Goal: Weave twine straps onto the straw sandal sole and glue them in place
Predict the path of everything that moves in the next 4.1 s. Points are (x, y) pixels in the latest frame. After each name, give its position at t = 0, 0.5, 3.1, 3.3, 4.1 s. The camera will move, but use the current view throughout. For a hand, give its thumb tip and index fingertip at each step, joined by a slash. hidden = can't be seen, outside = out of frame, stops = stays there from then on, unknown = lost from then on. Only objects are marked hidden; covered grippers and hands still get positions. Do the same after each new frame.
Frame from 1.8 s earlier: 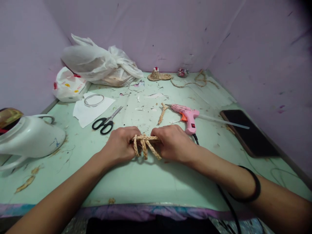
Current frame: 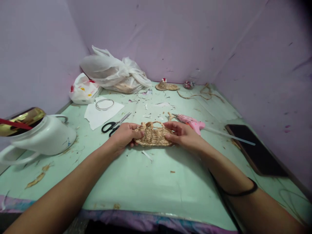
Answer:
left hand: (145, 136)/(143, 135) (138, 135)/(138, 133) (135, 137)/(135, 139) (134, 138)/(136, 139) (138, 143)/(135, 139)
right hand: (166, 134)/(162, 125) (162, 150)/(161, 146) unknown

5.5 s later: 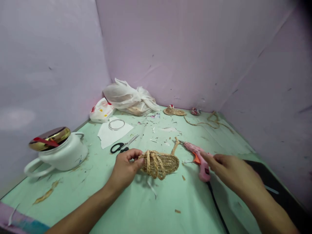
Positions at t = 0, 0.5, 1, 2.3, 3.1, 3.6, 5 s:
woven straw sandal with braided straps: (159, 164) (165, 175) (163, 170) (169, 175) (164, 170) stops
pink hot glue gun: (199, 157) (199, 157) (199, 157) (199, 157) (199, 157) (199, 157) (196, 149)
left hand: (146, 161)/(145, 161) (152, 165)/(149, 165) (148, 152)/(146, 146) (157, 162)/(166, 162) (148, 146)/(146, 143) (157, 156)/(158, 149) (156, 157)/(157, 152)
right hand: (197, 155)/(208, 171) (187, 161)/(185, 156) (169, 177)/(174, 172) (171, 178)/(164, 156) (172, 175)/(165, 159) (172, 169)/(166, 157) (197, 167)/(192, 160)

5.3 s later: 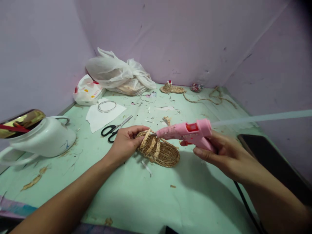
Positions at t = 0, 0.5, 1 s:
right hand: (193, 148)/(185, 137) (191, 147)/(184, 137) (186, 147)/(178, 132)

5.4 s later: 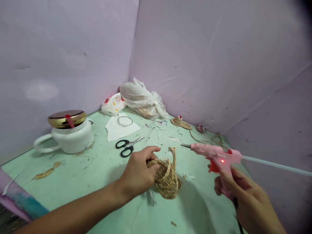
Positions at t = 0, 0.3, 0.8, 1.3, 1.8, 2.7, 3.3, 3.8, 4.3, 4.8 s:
woven straw sandal with braided straps: (166, 179) (165, 180) (172, 187) (172, 188) (171, 190) (172, 194) (171, 193) (169, 192) (166, 190) (166, 192)
pink hot glue gun: (218, 157) (205, 166) stops
left hand: (158, 166)/(160, 150) (159, 164)/(156, 153) (166, 172)/(164, 159) (165, 176)/(165, 168) (163, 177)/(164, 169) (161, 175)/(161, 168) (159, 172)/(167, 169) (160, 170)/(162, 171) (161, 172)/(163, 172) (158, 176)/(161, 180)
right hand: (219, 173)/(217, 179) (206, 172)/(212, 183) (181, 166)/(175, 164) (177, 170)/(173, 170) (175, 173)/(170, 174) (177, 176)/(166, 173) (178, 178)/(167, 169) (189, 175)/(181, 162) (169, 190)/(165, 173) (172, 189)/(162, 179)

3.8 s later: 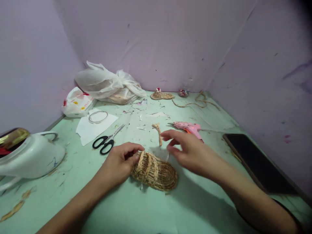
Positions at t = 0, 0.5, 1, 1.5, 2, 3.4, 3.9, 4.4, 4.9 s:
woven straw sandal with braided straps: (154, 172) (151, 171) (150, 174) (149, 175) (151, 175) (154, 173) stops
white tissue sheet: (94, 126) (94, 126) (94, 126) (94, 126) (94, 126) (97, 122) (104, 128) (97, 127) (94, 124)
left hand: (140, 155)/(145, 154) (141, 157)/(145, 155) (139, 162)/(143, 165) (139, 161)/(145, 166) (136, 168)/(146, 163) (93, 122)/(91, 124) (98, 131)/(97, 124) (92, 129)/(92, 129) (89, 120)/(87, 118)
right hand: (172, 147)/(161, 137) (155, 169)/(149, 155) (156, 167)/(144, 163) (156, 167)/(144, 164) (156, 166)/(146, 160) (157, 165)/(149, 161) stops

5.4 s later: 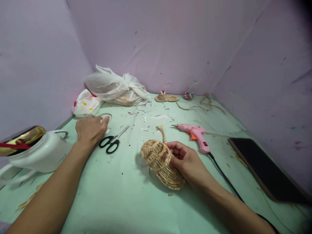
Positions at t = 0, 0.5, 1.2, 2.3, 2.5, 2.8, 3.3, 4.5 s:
white tissue sheet: (91, 129) (77, 136) (82, 135) (114, 124) (93, 134) stops
left hand: (107, 121)/(103, 121) (102, 118)/(101, 127) (106, 121)/(106, 121) (107, 117)/(108, 114) (111, 118)/(105, 100) (126, 118)/(128, 120) (144, 160)/(156, 144) (159, 156)/(156, 144)

